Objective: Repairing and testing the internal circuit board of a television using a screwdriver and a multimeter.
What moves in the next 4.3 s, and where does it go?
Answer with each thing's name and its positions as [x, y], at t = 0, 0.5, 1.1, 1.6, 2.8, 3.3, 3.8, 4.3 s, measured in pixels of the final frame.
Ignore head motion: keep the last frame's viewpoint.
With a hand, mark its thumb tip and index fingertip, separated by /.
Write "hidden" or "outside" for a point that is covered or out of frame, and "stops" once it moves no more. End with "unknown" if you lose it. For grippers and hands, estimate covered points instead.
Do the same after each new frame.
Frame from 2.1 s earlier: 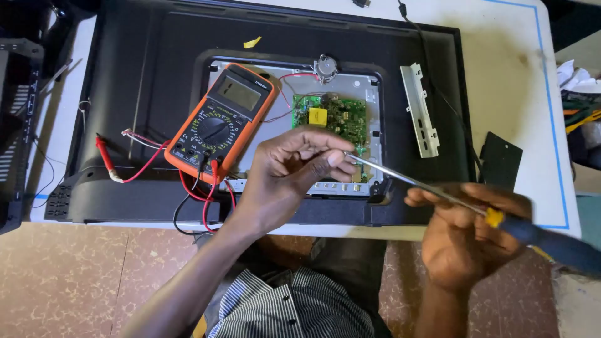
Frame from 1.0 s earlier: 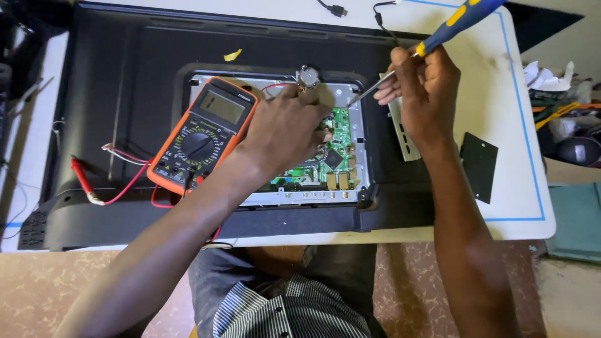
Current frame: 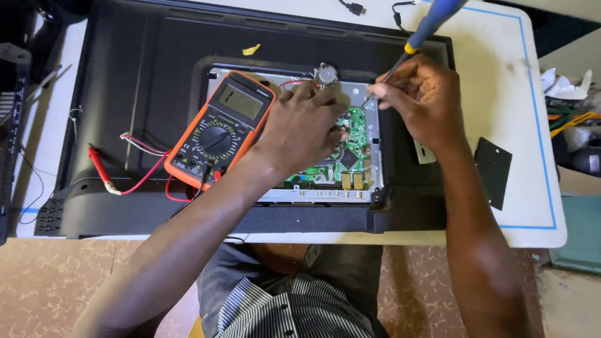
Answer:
blue and yellow screwdriver: [410, 49] [429, 48] [429, 54] [425, 52] [425, 47] [444, 48] [494, 227] [488, 246]
left hand: [345, 136]/[344, 112] [345, 137]/[343, 112] [345, 137]/[347, 108] [346, 137]/[347, 112] [325, 77]/[328, 86] [331, 77]/[331, 78] [320, 206]/[321, 194] [320, 210]/[325, 195]
right hand: [373, 91]/[384, 85] [371, 85]/[380, 81] [373, 95]/[373, 83] [379, 90]/[371, 82] [381, 84]/[388, 81] [395, 80]/[397, 80] [394, 205]/[415, 203] [390, 215]/[411, 212]

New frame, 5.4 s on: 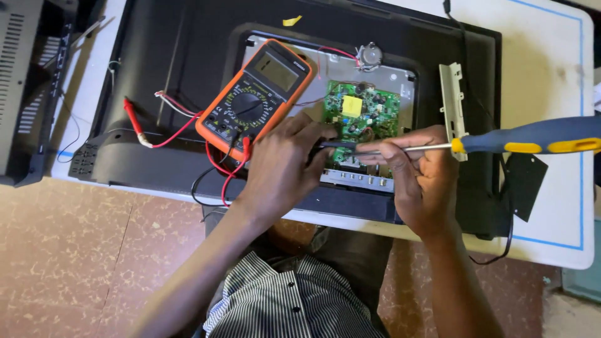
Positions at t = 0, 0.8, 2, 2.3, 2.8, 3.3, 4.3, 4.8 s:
blue and yellow screwdriver: [458, 146] [413, 127] [391, 115] [397, 111] [394, 119] [389, 121] [366, 113] [371, 104]
left hand: [330, 152]/[334, 133] [328, 149]/[330, 135] [330, 151]/[325, 134] [325, 148]/[332, 137] [337, 162]/[345, 148] [344, 156]/[346, 154] [339, 159]/[340, 150] [347, 157]/[346, 148]
right hand: [386, 147]/[389, 145] [357, 148]/[360, 146] [356, 147]/[347, 134] [352, 143]/[359, 133] [355, 146]/[349, 137] [353, 150]/[351, 145] [333, 155]/[358, 139] [345, 145]/[351, 129]

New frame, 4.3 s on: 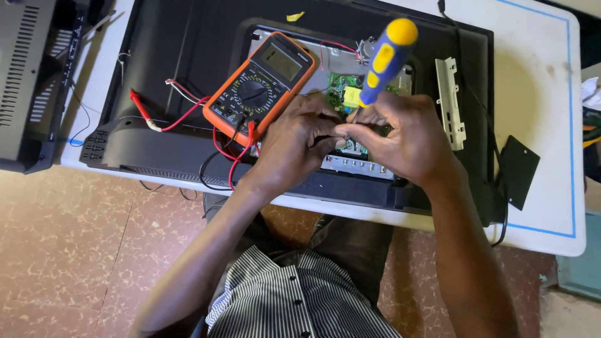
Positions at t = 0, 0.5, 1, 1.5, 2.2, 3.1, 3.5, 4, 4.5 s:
blue and yellow screwdriver: [369, 95] [375, 85] [385, 92] [388, 89] [393, 96] [421, 113] [398, 121] stops
left hand: [343, 142]/[344, 133] [351, 138]/[350, 131] [348, 141]/[351, 129] [353, 139]/[354, 130] [345, 171]/[346, 133] [350, 142]/[356, 135] [337, 167]/[349, 137] [329, 161]/[345, 136] [330, 162]/[346, 133]
right hand: [338, 137]/[362, 120] [350, 125]/[355, 109] [360, 122]/[355, 107] [356, 118]/[351, 109] [354, 129]/[353, 119] [401, 113]/[476, 15] [408, 128]/[412, 121] [415, 116]/[402, 112] [406, 109]/[418, 107]

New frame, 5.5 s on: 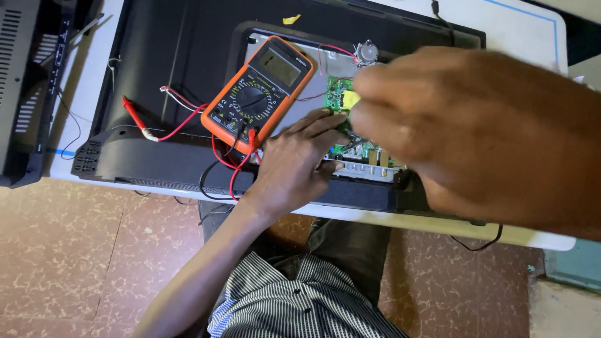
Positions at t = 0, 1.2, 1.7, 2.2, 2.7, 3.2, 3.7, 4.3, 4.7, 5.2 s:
blue and yellow screwdriver: [359, 142] [382, 132] [375, 139] [387, 130] [390, 123] [396, 133] [422, 135] [441, 137] [419, 147] [424, 144]
left hand: [329, 167]/[348, 141] [329, 163]/[346, 142] [330, 161]/[346, 140] [329, 162]/[347, 141] [330, 162]/[348, 141] [333, 165]/[354, 139] [344, 163]/[348, 133] [293, 160]/[307, 155] [297, 162]/[303, 152] [331, 160]/[328, 153]
right hand: [429, 145]/[404, 153] [372, 108]/[433, 116] [404, 143]/[399, 158] [378, 118]/[423, 131] [394, 120]/[408, 119] [410, 140]/[392, 135] unknown

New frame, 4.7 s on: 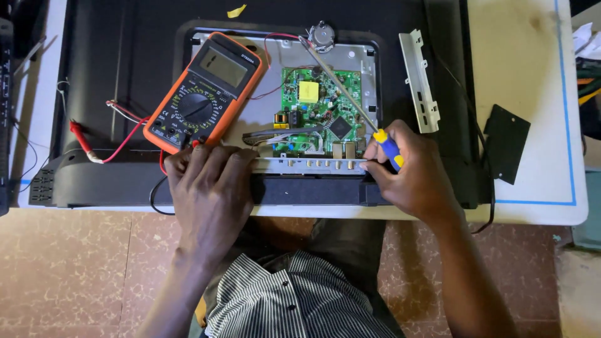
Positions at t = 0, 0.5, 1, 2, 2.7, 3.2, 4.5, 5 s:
blue and yellow screwdriver: [380, 136] [383, 133] [397, 127] [372, 149] [357, 147] [295, 154] [313, 128] [331, 147]
left hand: [245, 168]/[249, 158] [275, 165]/[271, 157] [281, 162]/[275, 137] [266, 167]/[298, 147] [263, 164]/[302, 144] [269, 158]/[297, 146] [283, 154]/[278, 125] [277, 153]/[299, 155]
right hand: [363, 167]/[381, 155] [365, 165]/[366, 131] [376, 154]/[383, 136] [398, 130]/[428, 126] [374, 129]/[410, 116] [307, 159]/[306, 152] [290, 151]/[301, 129] [304, 155]/[302, 147]

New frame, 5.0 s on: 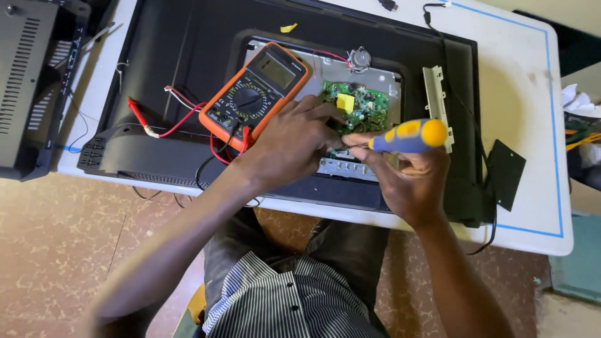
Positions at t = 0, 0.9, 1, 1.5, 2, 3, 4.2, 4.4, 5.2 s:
blue and yellow screwdriver: [378, 144] [512, 156] [517, 161] [539, 213] [549, 233] [526, 188] [415, 11] [407, 13] [390, 20]
small metal screw: hidden [394, 144] [396, 144] [397, 159] [398, 176] [402, 158] [355, 74] [351, 75] [348, 83]
left hand: [315, 150]/[336, 154] [326, 138]/[351, 133] [327, 140]/[351, 132] [380, 180]/[380, 172] [395, 181]/[387, 155] [363, 179]/[363, 156] [360, 164]/[354, 125] [357, 166]/[352, 126] [364, 153]/[346, 102]
right hand: [353, 149]/[352, 142] [460, 152]/[466, 144] [466, 155]/[477, 147] [482, 196]/[501, 190] [483, 210]/[517, 202] [472, 172]/[510, 165] [382, 31]/[391, 26] [375, 33]/[386, 27] [355, 52]/[364, 40]

